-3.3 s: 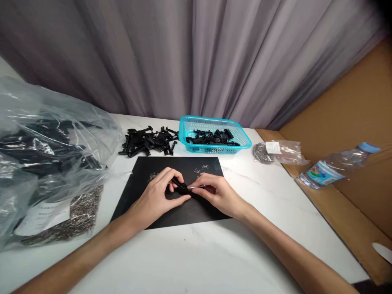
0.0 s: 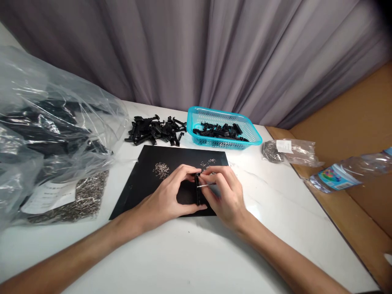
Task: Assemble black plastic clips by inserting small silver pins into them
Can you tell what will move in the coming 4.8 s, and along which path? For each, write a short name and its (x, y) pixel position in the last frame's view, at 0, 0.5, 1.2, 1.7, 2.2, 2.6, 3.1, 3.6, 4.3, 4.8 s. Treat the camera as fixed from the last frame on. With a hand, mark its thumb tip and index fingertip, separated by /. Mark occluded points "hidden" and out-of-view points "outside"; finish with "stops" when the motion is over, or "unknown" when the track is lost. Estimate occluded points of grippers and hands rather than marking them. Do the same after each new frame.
thin metal tool with white tip: (206, 185) (208, 184) (204, 200) (209, 209) (214, 182) (218, 166) (213, 168) (207, 173) (205, 177) (212, 175)
left hand: (204, 206)/(201, 175) (204, 206)/(202, 175) (197, 202)/(201, 177) (195, 201)/(201, 177) (205, 208)/(202, 173) (203, 200)/(202, 170) (205, 204)/(200, 177) (203, 207)/(199, 180) (202, 210)/(199, 181) (204, 207)/(200, 175)
right hand: (208, 180)/(203, 183) (207, 179)/(202, 181) (203, 184)/(198, 183) (202, 190)/(194, 182) (232, 157)/(226, 185) (215, 163)/(216, 170) (214, 165)/(210, 167) (211, 172)/(206, 173) (209, 174)/(204, 175) (215, 167)/(212, 178)

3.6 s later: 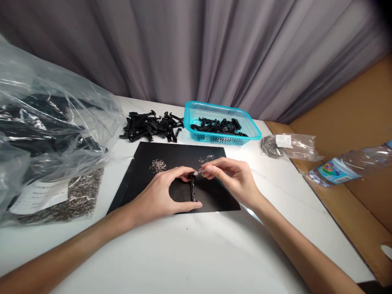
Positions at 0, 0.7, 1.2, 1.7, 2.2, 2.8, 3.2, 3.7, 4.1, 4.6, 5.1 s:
black plastic clip: (192, 187) (192, 191) (193, 186) (198, 172) (193, 178) (191, 180) (190, 180) stops
thin metal tool with white tip: (204, 170) (202, 173) (209, 171) (205, 171) (199, 179) (197, 183) (194, 184) (194, 186) (194, 186) (194, 187) (196, 189)
left hand: (201, 204)/(196, 177) (200, 207)/(196, 178) (202, 203)/(197, 172) (168, 163)/(169, 166) (149, 172)/(143, 170) (146, 163)/(147, 163) (146, 171)/(143, 168) (147, 170)/(144, 168) (145, 162)/(143, 168) (147, 162)/(143, 163) (145, 157)/(153, 156)
right hand: (208, 168)/(203, 170) (207, 170)/(201, 172) (212, 164)/(209, 174) (196, 179)/(202, 165) (193, 185)/(195, 172) (191, 187)/(193, 173) (191, 188)/(192, 174) (190, 189)/(191, 175) stops

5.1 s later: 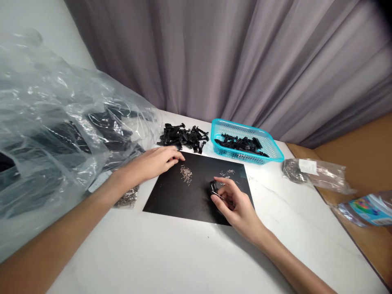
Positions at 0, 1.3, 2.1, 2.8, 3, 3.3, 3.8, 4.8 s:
black plastic clip: (214, 189) (215, 195) (222, 190) (222, 187) (221, 184) (221, 187) (221, 182) (216, 177)
thin metal tool with white tip: (220, 196) hidden hidden hidden hidden hidden (234, 188) (232, 188)
left hand: (178, 160)/(183, 160) (216, 184)/(217, 187) (221, 181)/(220, 183) (231, 195)/(226, 181) (225, 190)/(223, 180) (227, 196)/(226, 180) (225, 196)/(223, 177) (220, 187)/(217, 190)
right hand: (215, 196)/(214, 182) (218, 188)/(217, 179) (222, 185)/(218, 181) (229, 182)/(221, 180) (228, 183)/(221, 179) (232, 183)/(223, 181) (231, 185)/(225, 188) (229, 188)/(222, 187)

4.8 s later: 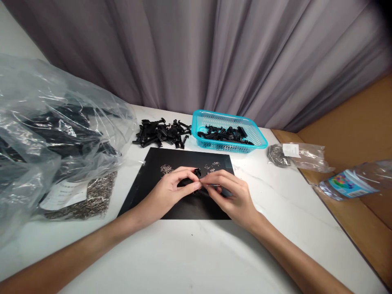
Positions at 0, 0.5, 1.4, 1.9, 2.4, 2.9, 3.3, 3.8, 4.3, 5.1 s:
black plastic clip: (197, 176) (195, 175) (195, 183) (197, 184) (198, 186) (194, 188) (191, 175) (190, 174) (191, 176) (189, 178)
left hand: (201, 186)/(199, 188) (204, 193)/(202, 183) (194, 194)/(206, 172) (194, 194)/(208, 173) (195, 195)/(208, 173) (191, 194)/(203, 173) (193, 189)/(194, 161) (195, 191)/(195, 160) (194, 192)/(193, 165) (191, 191)/(191, 165)
right hand: (209, 186)/(202, 186) (208, 180)/(207, 183) (200, 195)/(197, 197) (204, 196)/(196, 197) (202, 199)/(200, 201) (194, 201)/(198, 202) (204, 181)/(202, 184) (218, 172)/(212, 181) (212, 178)/(206, 185) (211, 183)/(203, 191)

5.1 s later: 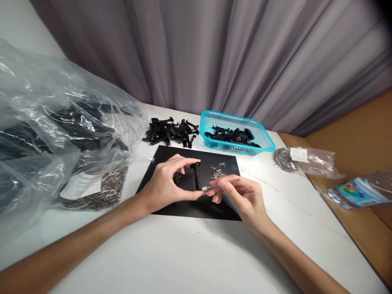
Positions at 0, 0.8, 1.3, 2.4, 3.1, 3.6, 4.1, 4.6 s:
black plastic clip: hidden hidden hidden (172, 155) (189, 170) (197, 176) (194, 172) (196, 172)
thin metal tool with white tip: (215, 187) (238, 173) (214, 184) hidden hidden hidden hidden hidden
left hand: (199, 188)/(199, 162) (207, 192)/(202, 165) (198, 190)/(205, 167) (176, 157)/(175, 156) (194, 177)/(195, 165) (201, 182)/(199, 173) (200, 179)/(197, 169) (199, 181)/(203, 163)
right hand: (220, 181)/(212, 188) (241, 163)/(232, 179) (203, 189)/(202, 189) (191, 149)/(186, 148) (230, 162)/(224, 163) (216, 171)/(215, 156) (226, 163)/(223, 166) (217, 173)/(212, 172)

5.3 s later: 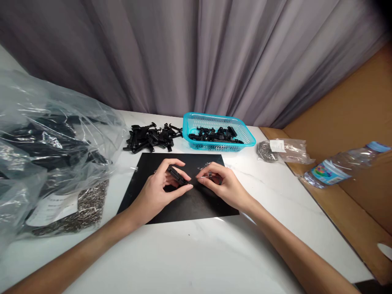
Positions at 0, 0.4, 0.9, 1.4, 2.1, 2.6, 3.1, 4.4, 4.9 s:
black plastic clip: (176, 176) (182, 172) (185, 178) (189, 188) (192, 191) (194, 192) stops
left hand: (191, 186)/(183, 168) (182, 173)/(187, 168) (191, 188)/(191, 171) (198, 207)/(190, 169) (198, 207)/(195, 173) (201, 211)/(195, 176) (200, 210)/(196, 177) (197, 208)/(193, 176) (196, 209)/(195, 180)

